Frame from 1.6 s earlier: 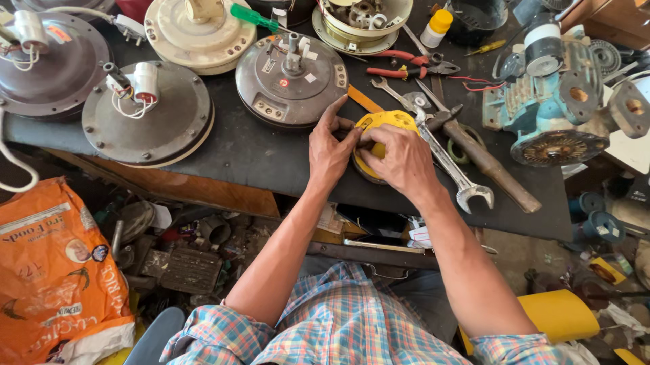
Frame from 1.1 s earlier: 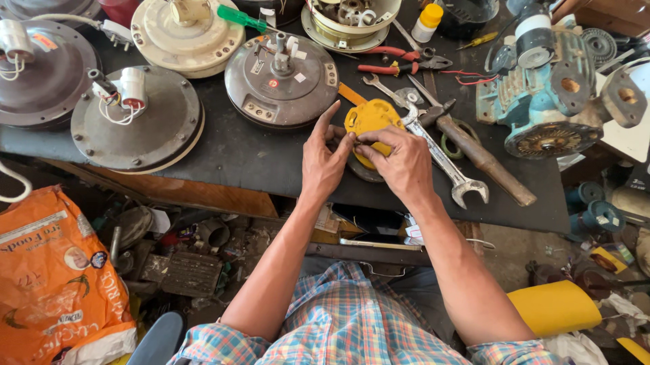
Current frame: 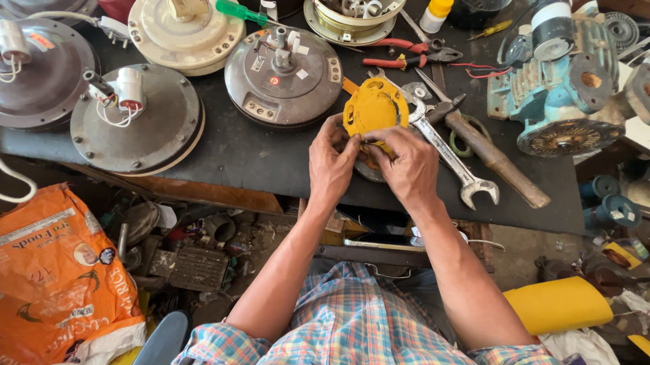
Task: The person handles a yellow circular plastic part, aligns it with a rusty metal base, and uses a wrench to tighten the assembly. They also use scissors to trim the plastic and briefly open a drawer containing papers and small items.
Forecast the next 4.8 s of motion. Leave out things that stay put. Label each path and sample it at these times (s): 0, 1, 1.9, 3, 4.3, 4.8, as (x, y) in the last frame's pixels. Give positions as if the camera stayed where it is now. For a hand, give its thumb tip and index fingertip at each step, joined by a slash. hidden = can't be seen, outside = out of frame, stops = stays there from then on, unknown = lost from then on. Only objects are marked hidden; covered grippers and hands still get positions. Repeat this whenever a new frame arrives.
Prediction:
yellow circular gasket: (376, 114) (374, 106) (336, 114) (368, 153) (400, 253) (402, 268)
left hand: (358, 135)/(351, 115) (352, 132)/(344, 118) (309, 126)/(301, 106) (339, 166)/(334, 146) (373, 233)/(369, 188) (368, 237)/(371, 192)
right hand: (367, 147)/(370, 134) (366, 144)/(364, 135) (400, 100)/(392, 97) (389, 150)/(385, 129) (384, 234)/(389, 219) (405, 238)/(388, 231)

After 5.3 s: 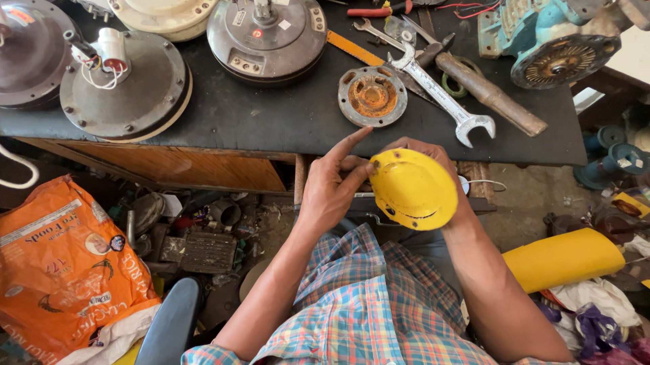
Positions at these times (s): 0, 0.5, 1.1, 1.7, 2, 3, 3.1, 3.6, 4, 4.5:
yellow circular gasket: (412, 189) (421, 197) (418, 194) (437, 183) (434, 192) (452, 182) (450, 179) (448, 179) (450, 194) (428, 215)
left hand: (371, 167)/(368, 125) (377, 173)/(374, 122) (377, 171)/(363, 115) (383, 173)/(367, 113) (384, 172)/(363, 116) (392, 176)/(368, 116) (392, 176)/(365, 120) (390, 175)/(370, 122) (394, 179)/(381, 121) (393, 186)/(381, 122)
right hand: (408, 152)/(386, 160) (415, 176)/(393, 166) (413, 167)/(397, 146) (411, 168)/(417, 134) (423, 165)/(412, 135) (414, 184)/(422, 156) (407, 189)/(416, 165) (441, 177)/(429, 156) (436, 179)/(419, 169) (419, 189)/(411, 186)

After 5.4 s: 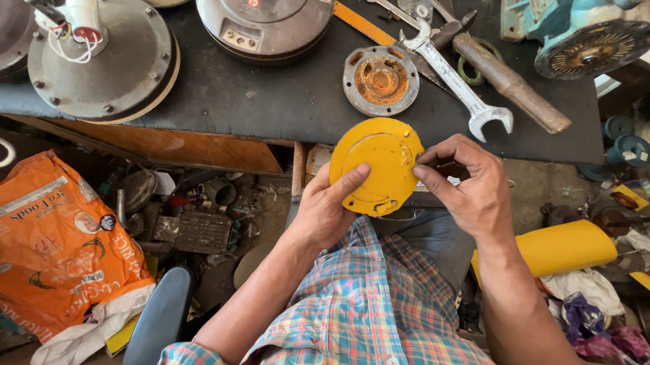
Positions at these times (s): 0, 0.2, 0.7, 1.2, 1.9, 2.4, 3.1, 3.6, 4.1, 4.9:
yellow circular gasket: (377, 167) (376, 167) (377, 171) (372, 167) (376, 163) (378, 163) (375, 165) (372, 165) (394, 147) (394, 142)
left hand: (359, 168)/(372, 155) (356, 168)/(367, 155) (353, 165)/(369, 156) (353, 159)/(366, 147) (352, 155)/(367, 146) (354, 159)/(368, 150) (352, 160)/(365, 150) (353, 157)/(365, 152) (393, 181)/(367, 125) (386, 175)/(357, 108)
right hand: (414, 170)/(423, 161) (417, 174)/(424, 165) (417, 178)/(427, 171) (412, 172)/(423, 164) (418, 183)/(431, 175) (417, 178)/(426, 168) (405, 183)/(415, 176) (390, 213)/(391, 196) (398, 187)/(400, 178) (392, 178)/(395, 171)

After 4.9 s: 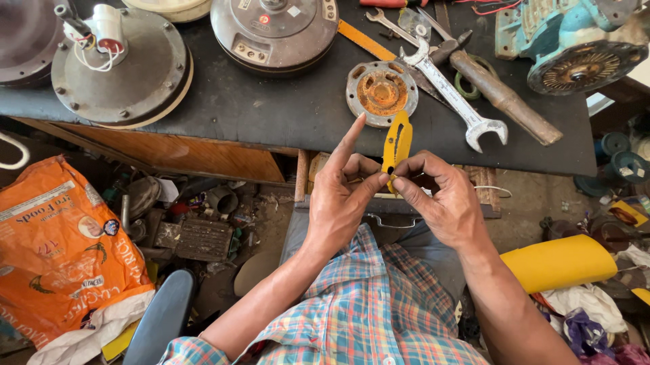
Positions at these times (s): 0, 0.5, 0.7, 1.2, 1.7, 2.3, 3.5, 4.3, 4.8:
yellow circular gasket: (396, 148) (403, 149) (404, 151) (404, 162) (409, 157) (430, 155) (398, 150) (387, 111) (375, 103)
left hand: (388, 179)/(361, 116) (382, 177)/(360, 117) (381, 176)/(360, 117) (384, 182)/(364, 116) (378, 176)/(355, 110) (390, 158)/(373, 91) (380, 144)/(376, 121) (378, 109)/(376, 75) (364, 98)/(363, 66)
right hand: (394, 183)/(397, 177) (389, 186)/(398, 178) (389, 186)/(395, 177) (393, 183)/(399, 175) (392, 189)/(401, 183) (466, 160)/(474, 129) (428, 155)/(441, 116) (486, 94)/(497, 63) (496, 72)/(491, 62)

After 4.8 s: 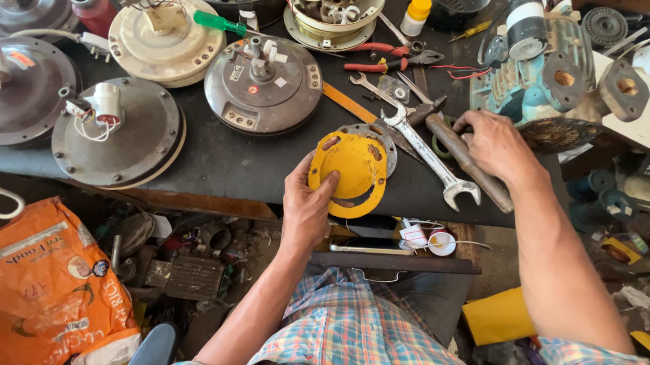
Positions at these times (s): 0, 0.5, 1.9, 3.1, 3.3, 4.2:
yellow circular gasket: (348, 174) (341, 168) (347, 165) (356, 170) (357, 171) (362, 177)
green-handled scissors: (432, 105) (431, 103) (415, 236) (419, 235) (422, 237) (427, 238)
wooden-handled hammer: (464, 158) (451, 159) (444, 169) stops
left hand: (337, 171)/(337, 140) (331, 166)/(330, 136) (338, 163)/(339, 133) (345, 167)/(344, 144) (348, 169)/(346, 146) (354, 174)/(357, 147)
right hand: (466, 136)/(461, 126) (455, 129)/(447, 104) (458, 268)/(415, 239) (444, 272)/(417, 232) (442, 277)/(420, 235) (454, 282)/(429, 239)

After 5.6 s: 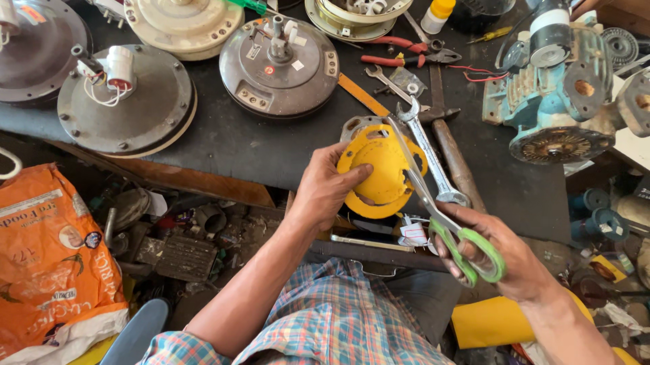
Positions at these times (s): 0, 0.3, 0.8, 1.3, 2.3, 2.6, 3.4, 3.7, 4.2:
green-handled scissors: (434, 210) (434, 209) (436, 212) (435, 206) (439, 214) (440, 219) (439, 214) (441, 216) (446, 222)
right hand: (469, 246)/(431, 209) (468, 241)/(431, 207) (470, 247)/(431, 210) (466, 240)/(433, 205) (465, 250)/(437, 210) (462, 260)/(439, 219) (471, 249)/(439, 211) (466, 256)/(442, 214) (465, 266)/(446, 222)

